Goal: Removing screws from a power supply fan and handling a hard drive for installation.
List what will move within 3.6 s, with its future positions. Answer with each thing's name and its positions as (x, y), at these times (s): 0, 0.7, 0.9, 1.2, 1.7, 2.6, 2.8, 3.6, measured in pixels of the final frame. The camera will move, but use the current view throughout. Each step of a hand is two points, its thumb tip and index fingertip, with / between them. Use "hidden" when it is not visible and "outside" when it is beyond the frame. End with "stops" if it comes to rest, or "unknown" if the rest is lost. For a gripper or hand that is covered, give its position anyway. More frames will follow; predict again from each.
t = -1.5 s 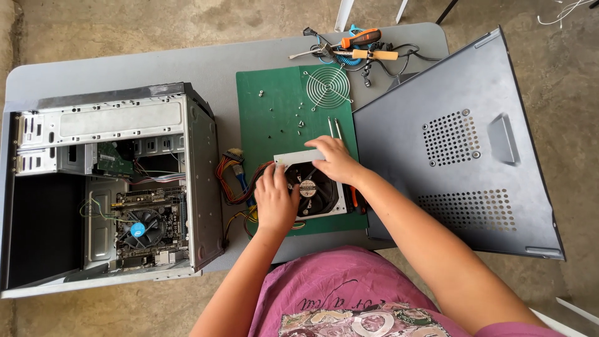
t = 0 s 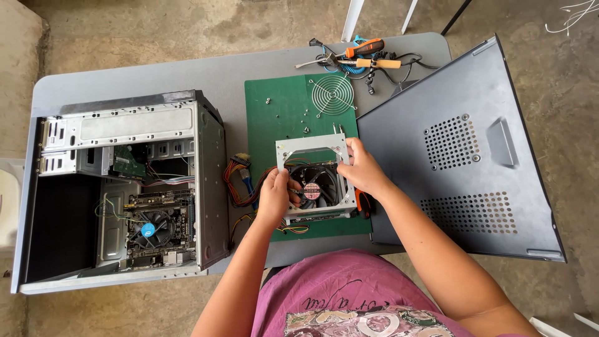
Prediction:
gray metal power supply cover with green label: (314, 174) (296, 116) (280, 93) (246, 98) (216, 29) (232, 39) (254, 67) (258, 88)
small silver screw: (268, 100) (268, 100) (268, 100) (268, 100) (268, 100) (280, 118) (283, 118) (296, 116)
left hand: (284, 173)/(292, 179) (242, 100)/(269, 110) (244, 97)/(255, 102) (199, 76)/(208, 84) (200, 27)/(197, 37) (189, 17)/(202, 17) (214, 43)/(230, 49) (232, 68)/(237, 78)
right hand: (341, 166)/(344, 148) (320, 121)/(321, 108) (314, 79)/(311, 78) (306, 121)/(303, 120) (307, 127)/(304, 120) (286, 119)/(286, 120) (298, 126)/(296, 128) (331, 105)/(324, 98)

